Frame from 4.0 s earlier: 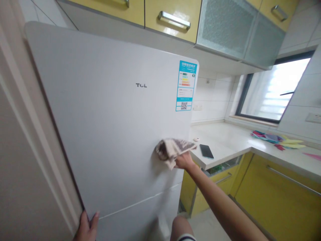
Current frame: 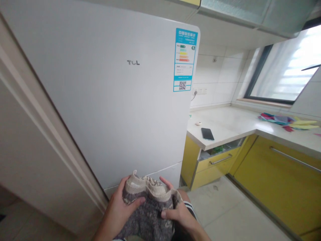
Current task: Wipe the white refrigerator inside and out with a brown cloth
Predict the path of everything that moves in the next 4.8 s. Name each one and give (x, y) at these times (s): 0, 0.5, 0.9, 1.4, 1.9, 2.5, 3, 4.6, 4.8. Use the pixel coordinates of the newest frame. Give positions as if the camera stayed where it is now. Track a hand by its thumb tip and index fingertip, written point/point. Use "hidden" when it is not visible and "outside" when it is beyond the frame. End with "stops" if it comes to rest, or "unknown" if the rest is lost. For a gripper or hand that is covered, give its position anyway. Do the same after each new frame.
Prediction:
brown patterned cloth: (149, 211) (144, 211) (146, 206) (154, 201) (68, 130) (51, 46) (113, 111) (115, 16) (154, 23)
left hand: (143, 196)/(135, 179) (135, 192)/(133, 183) (135, 192)/(132, 188) (158, 208)/(148, 188) (93, 142)/(43, 121) (81, 42)/(58, 4) (133, 119)/(136, 100) (160, 1)/(138, 8) (193, 18)/(175, 19)
right hand: (163, 217)/(159, 179) (167, 215)/(164, 195) (164, 192)/(168, 190) (157, 193)/(154, 189) (188, 138)/(195, 133) (188, 125)/(180, 131) stops

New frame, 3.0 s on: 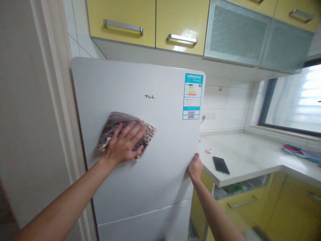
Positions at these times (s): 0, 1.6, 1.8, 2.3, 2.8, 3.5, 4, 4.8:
brown patterned cloth: (126, 136) (140, 67) (168, 69) (186, 70) (160, 88) (142, 104) (99, 90) (143, 175)
left hand: (143, 143)/(148, 127) (173, 58)/(156, 61) (199, 66)/(184, 66) (203, 93)/(206, 86) (176, 99)/(184, 77) (157, 117)/(157, 91) (123, 97)/(113, 72) (149, 195)/(161, 178)

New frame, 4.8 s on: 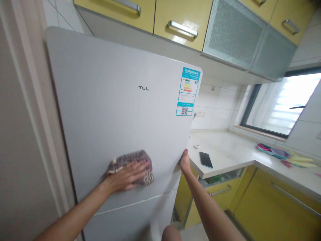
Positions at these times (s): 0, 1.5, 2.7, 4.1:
brown patterned cloth: (131, 169) (172, 154) (176, 182) (175, 78)
left hand: (137, 188)/(150, 172) (179, 167)/(185, 154) (184, 193)/(185, 188) (190, 92)/(195, 75)
right hand: (187, 149)/(178, 147) (185, 150)/(176, 148) (175, 208)/(175, 200) (183, 148)/(178, 146)

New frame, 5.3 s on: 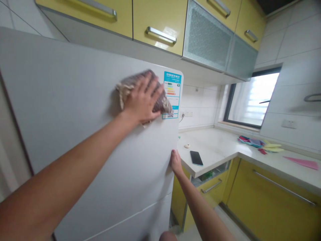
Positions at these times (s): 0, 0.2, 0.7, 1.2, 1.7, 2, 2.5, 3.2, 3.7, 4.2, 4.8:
brown patterned cloth: (144, 96) (155, 151) (53, 61) (109, 195) (27, 64) (75, 206) (74, 170) (124, 219) (125, 148) (154, 154) (156, 184)
left hand: (160, 113)/(164, 89) (165, 165)/(170, 144) (99, 67)/(67, 32) (121, 204)/(132, 187) (78, 74)/(37, 28) (101, 199)/(87, 188) (99, 170)/(90, 149) (134, 222)/(142, 211) (139, 151)/(145, 137) (165, 165)/(171, 150) (163, 186)/(169, 178)
right hand: (174, 150)/(169, 149) (174, 150)/(169, 148) (174, 150)/(169, 149) (174, 150)/(170, 152) (174, 150)/(170, 153) (174, 150)/(171, 155) (174, 150)/(171, 154) (174, 150)/(169, 149) (174, 150)/(167, 146) unknown

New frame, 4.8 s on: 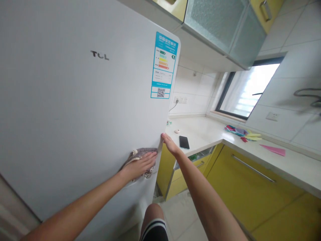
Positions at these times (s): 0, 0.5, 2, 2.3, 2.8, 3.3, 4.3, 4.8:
brown patterned cloth: (141, 163) (160, 53) outside (60, 178) outside (48, 196) (134, 112) (154, 143)
left hand: (148, 166)/(156, 159) (179, 70)/(180, 51) (6, 16)/outside (88, 176)/(83, 160) (49, 104)/(30, 70) (77, 188)/(63, 180) (149, 118)/(155, 104) (162, 150)/(167, 139)
right hand: (163, 132)/(156, 131) (164, 134)/(157, 130) (165, 135)/(159, 132) (165, 135)/(160, 132) (165, 135)/(160, 132) (164, 135)/(160, 132) (164, 135)/(158, 131) (169, 138)/(158, 135)

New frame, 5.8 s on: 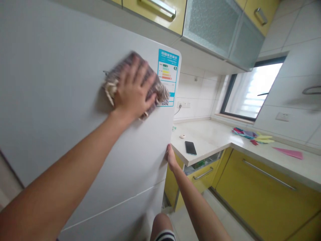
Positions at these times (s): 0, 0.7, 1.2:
brown patterned cloth: (135, 86) (151, 95) (77, 86)
left hand: (152, 97)/(155, 77) (165, 106)/(170, 87) (110, 98)/(101, 68)

